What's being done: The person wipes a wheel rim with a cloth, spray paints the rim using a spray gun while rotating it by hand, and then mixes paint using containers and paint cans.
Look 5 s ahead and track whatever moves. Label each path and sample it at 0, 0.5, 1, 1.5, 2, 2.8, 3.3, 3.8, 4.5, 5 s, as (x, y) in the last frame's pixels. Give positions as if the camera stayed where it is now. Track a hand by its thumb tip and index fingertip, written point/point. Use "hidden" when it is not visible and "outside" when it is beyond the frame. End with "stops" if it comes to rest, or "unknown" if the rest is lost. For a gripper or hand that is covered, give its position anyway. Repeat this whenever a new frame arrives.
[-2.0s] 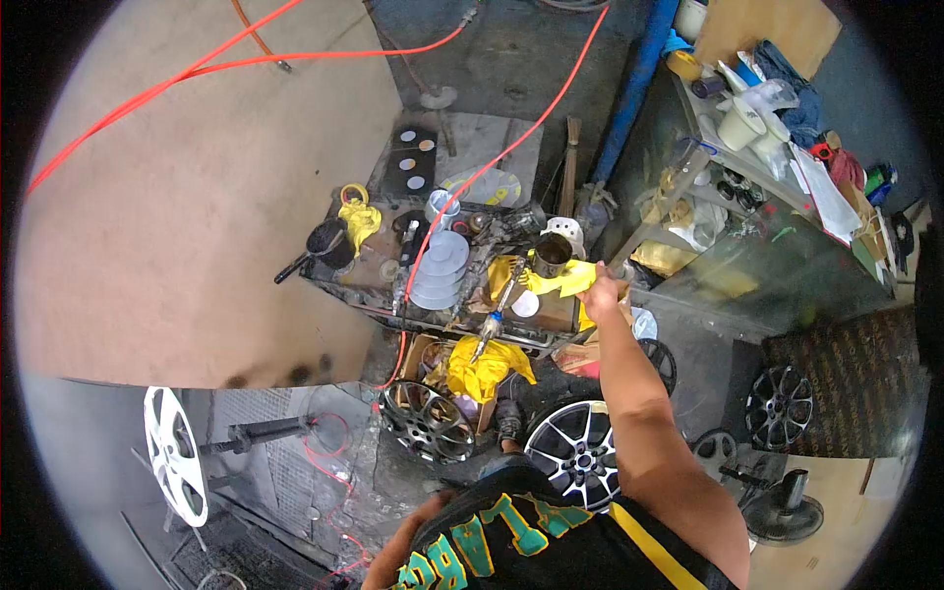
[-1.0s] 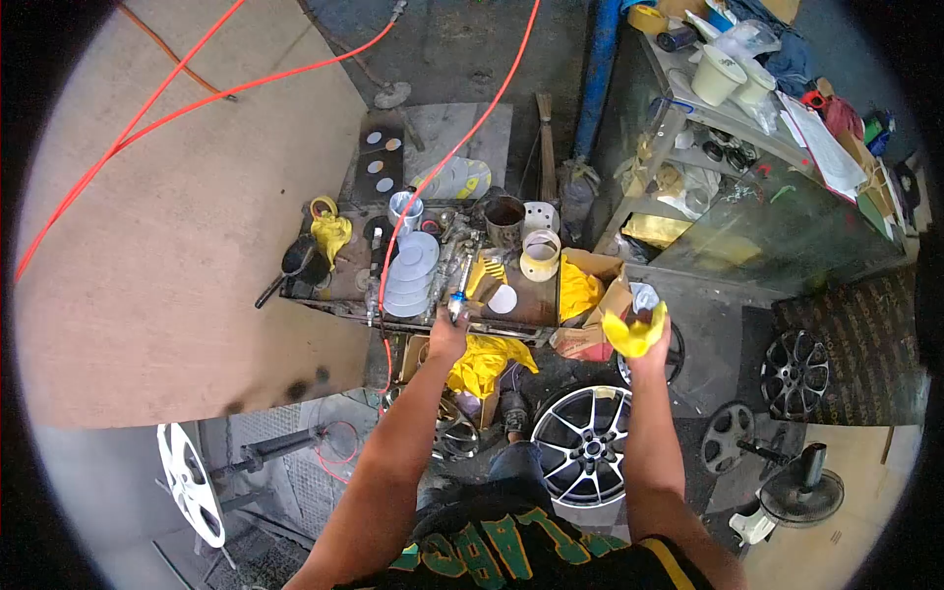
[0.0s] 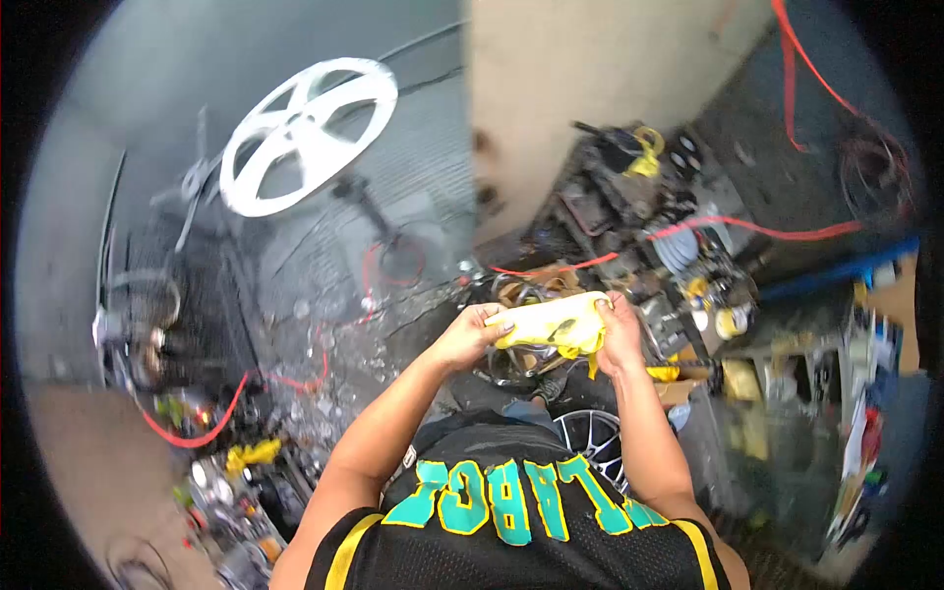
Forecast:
yellow cloth: (553, 323) (385, 344) (415, 331) (460, 327) (497, 348) (421, 329) (425, 316) (422, 318) (425, 321) (417, 324)
left hand: (514, 325)/(518, 327) (372, 351)/(361, 345) (388, 347)/(375, 319) (403, 313)/(423, 314) (462, 341)/(459, 329) (393, 319)/(412, 306) (369, 320)/(388, 308) (387, 342)/(378, 306) (343, 310)/(356, 306) (422, 379)/(427, 371)
right hand: (598, 299)/(601, 297) (400, 311)/(397, 306) (457, 285)/(448, 282) (508, 287)/(490, 303) (481, 308)/(483, 323) (471, 314)/(474, 315) (485, 291)/(496, 297) (483, 295)/(479, 279) (476, 269)/(461, 268) (443, 289)/(417, 299)

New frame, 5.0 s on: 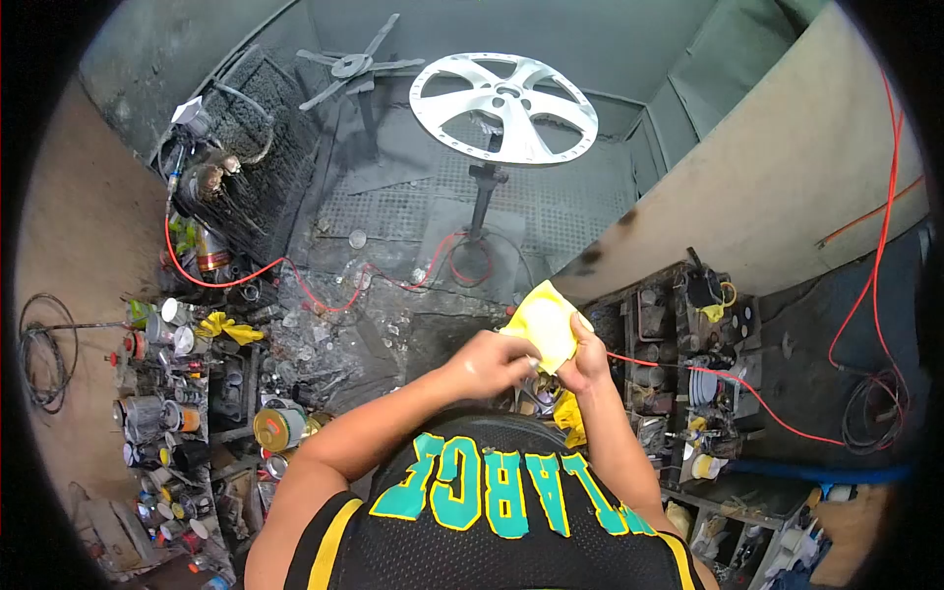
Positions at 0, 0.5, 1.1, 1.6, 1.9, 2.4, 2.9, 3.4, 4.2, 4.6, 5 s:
yellow cloth: (544, 324) (476, 339) (534, 165) (444, 92) (420, 106) (440, 122) (533, 85) (526, 94) (487, 107) (538, 165) (558, 99)
left hand: (534, 369)/(535, 365) (467, 312)/(477, 310) (399, 309)/(401, 308) (404, 221)/(404, 221) (406, 142)/(411, 142) (405, 77)/(425, 86) (409, 94)/(426, 107) (419, 123)/(437, 138) (422, 101)/(437, 109) (425, 109)/(438, 115) (451, 151)/(458, 154)
right hand: (574, 311)/(544, 305) (491, 324)/(476, 300) (558, 146)/(548, 147) (434, 111)/(430, 91) (417, 126)/(408, 114) (433, 136)/(424, 126) (533, 87)/(538, 79) (532, 92)/(536, 90) (481, 131)/(482, 101) (537, 194)/(536, 159) (554, 103)/(558, 97)

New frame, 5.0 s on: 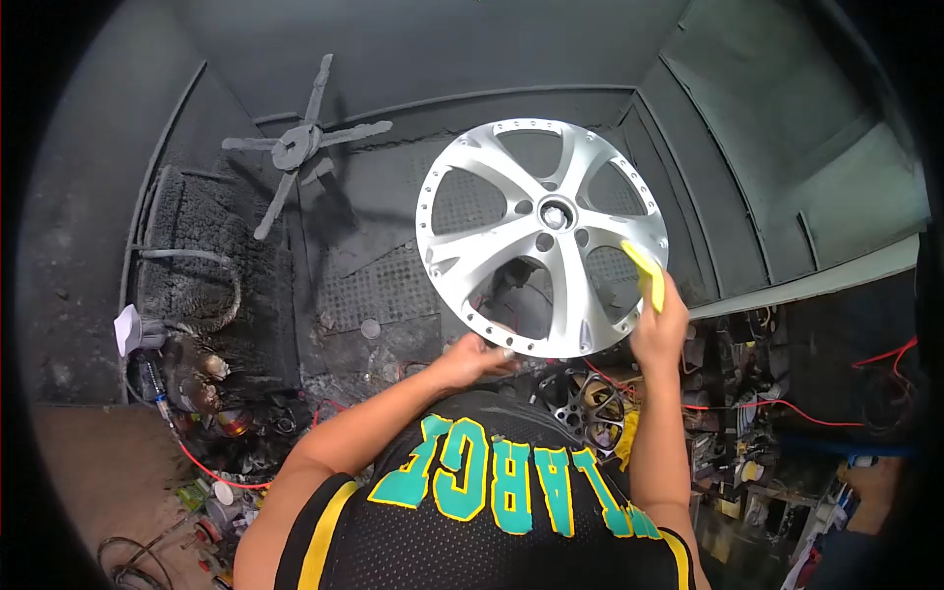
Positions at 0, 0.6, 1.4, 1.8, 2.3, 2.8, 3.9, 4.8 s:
yellow cloth: (646, 273) (558, 351) (601, 260) (585, 359) (562, 378) (553, 309) (506, 330) (541, 232)
left hand: (502, 343)/(508, 335) (407, 264)/(425, 267) (473, 321)/(493, 316) (405, 271)/(443, 273) (461, 317)/(494, 313) (473, 351)/(490, 338) (463, 322)/(489, 317) (428, 273)/(458, 275)
right hand: (643, 286)/(644, 265) (555, 397)/(534, 373) (579, 266)/(583, 247) (580, 392)/(568, 369) (571, 392)/(571, 371) (540, 346)/(535, 298) (507, 372)/(481, 338) (578, 229)/(570, 219)

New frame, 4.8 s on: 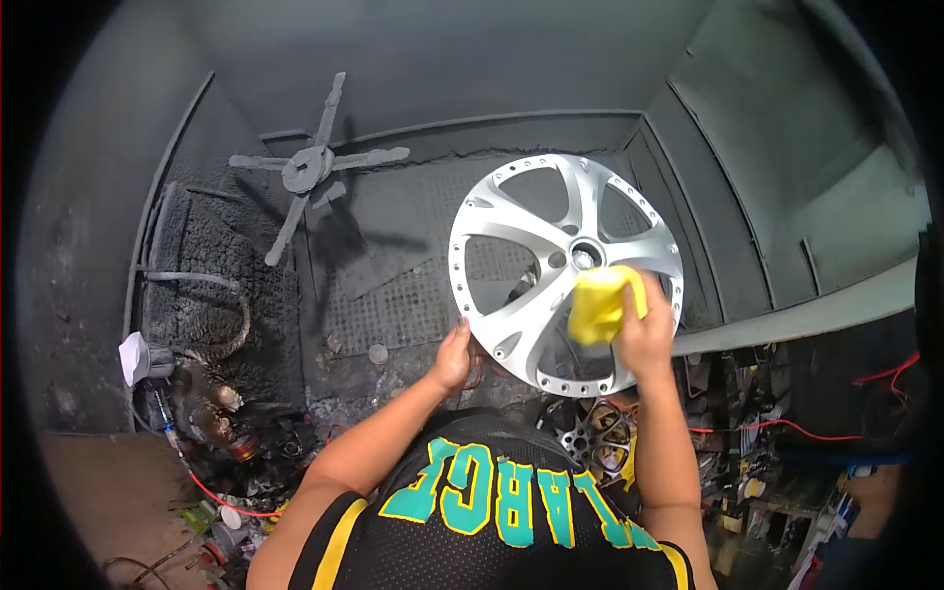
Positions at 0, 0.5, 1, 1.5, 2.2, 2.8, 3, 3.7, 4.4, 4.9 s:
yellow cloth: (603, 302) (450, 333) (511, 173) (667, 269) (648, 509) (754, 453) (749, 446) stops
spray gun with white-covered cup: (147, 367) (147, 367) (147, 367) (147, 367) (147, 367) (147, 367) (147, 367) (147, 367) (163, 367) (447, 426)
left hand: (461, 317)/(489, 317) (471, 340)/(484, 332) (463, 321)/(487, 331) (451, 316)/(476, 319) (491, 447)/(484, 451) (479, 473)/(474, 474) (460, 488)/(459, 485) (240, 477)/(233, 473) (192, 445)/(198, 453) (389, 483)/(382, 486)
right hand: (623, 288)/(614, 276) (448, 319)/(434, 308) (513, 184)/(493, 173) (690, 292)/(684, 262) (670, 511)/(668, 510) (759, 464)/(754, 461) (670, 447)/(665, 449) (513, 451)/(515, 447) (421, 495)/(425, 477) (423, 466)/(447, 440)

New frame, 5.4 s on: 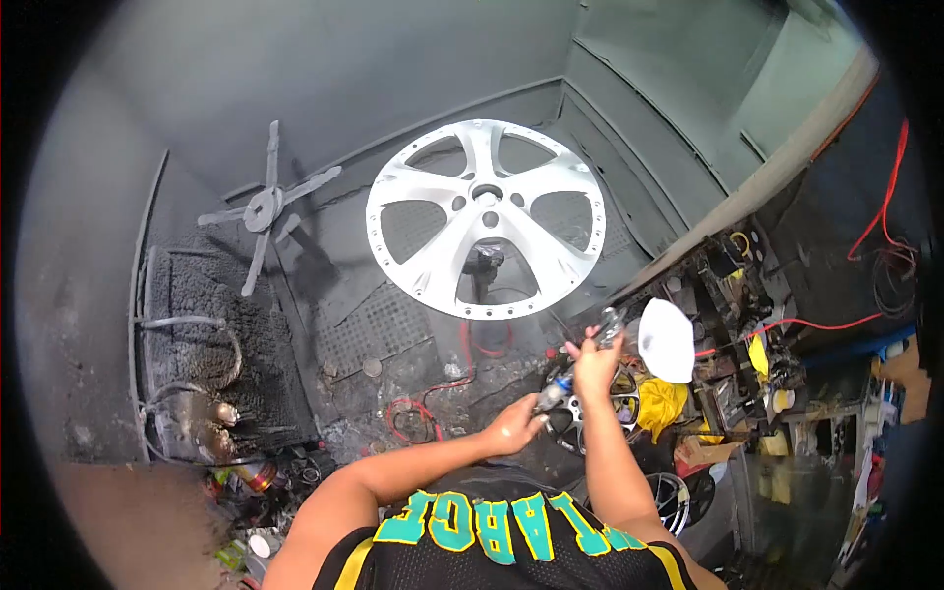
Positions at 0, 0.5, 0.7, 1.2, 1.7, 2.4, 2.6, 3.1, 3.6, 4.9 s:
spray gun with white-covered cup: (630, 339) (648, 316) (599, 311) (529, 206) (534, 171) (601, 226) (599, 232) (605, 235) (579, 164) (629, 225)
left hand: (545, 420)/(539, 401) (496, 436)/(513, 425) (463, 379)/(464, 344) (443, 279)/(450, 238) (462, 194)/(478, 178) (515, 189)/(516, 180) (515, 184)/(515, 172) (513, 237)/(504, 224) (461, 181)/(465, 174) (429, 250)/(423, 209)
right hand: (585, 343)/(614, 321) (611, 366)/(609, 309) (572, 382)/(554, 325) (508, 288)/(502, 241) (516, 256)/(532, 219) (551, 281)/(562, 243) (551, 289)/(561, 249) (555, 294)/(564, 254) (545, 206)/(554, 186) (612, 308)/(622, 283)

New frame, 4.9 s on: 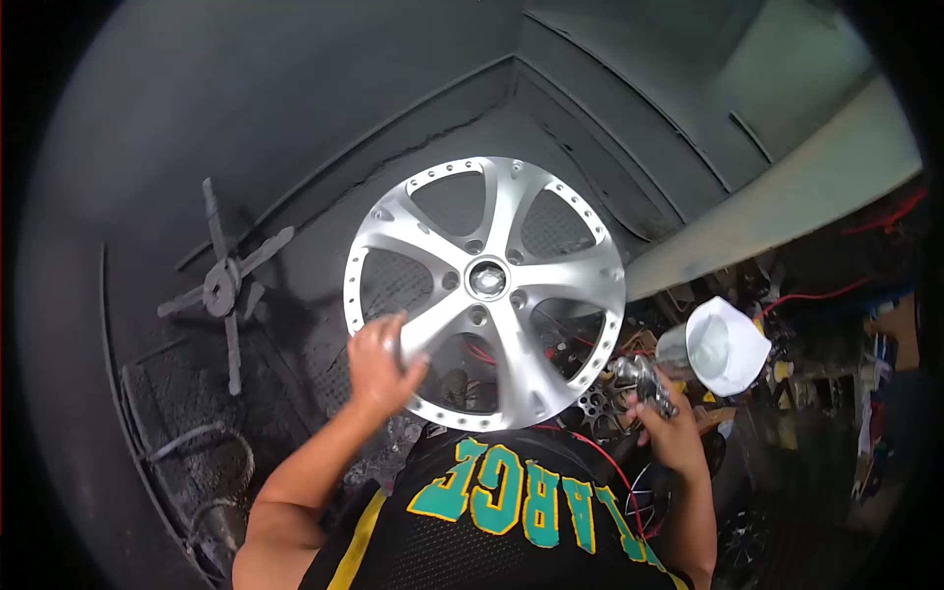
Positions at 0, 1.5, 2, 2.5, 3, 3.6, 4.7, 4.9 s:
silver five-spoke wheel rim: (485, 283) (489, 278) (489, 278) (489, 278) (489, 278) (489, 280) (478, 275) (467, 274)
spray gun with white-covered cup: (677, 364) (679, 305) (716, 428) (705, 481) (741, 521) (746, 503) (749, 498) (712, 521)
left hand: (424, 364)/(404, 316) (546, 383)/(538, 382) (629, 503)/(620, 501) (635, 546)/(628, 541) (589, 511)/(603, 491) (520, 430)/(526, 421) (452, 429)/(454, 403) (452, 435)/(454, 407)
right hand: (641, 408)/(647, 367) (616, 339)/(638, 287) (658, 472)/(682, 414) (661, 532)/(674, 487) (694, 565)/(707, 512) (694, 541)/(709, 493) (705, 524)/(723, 482) (656, 569)/(676, 514)

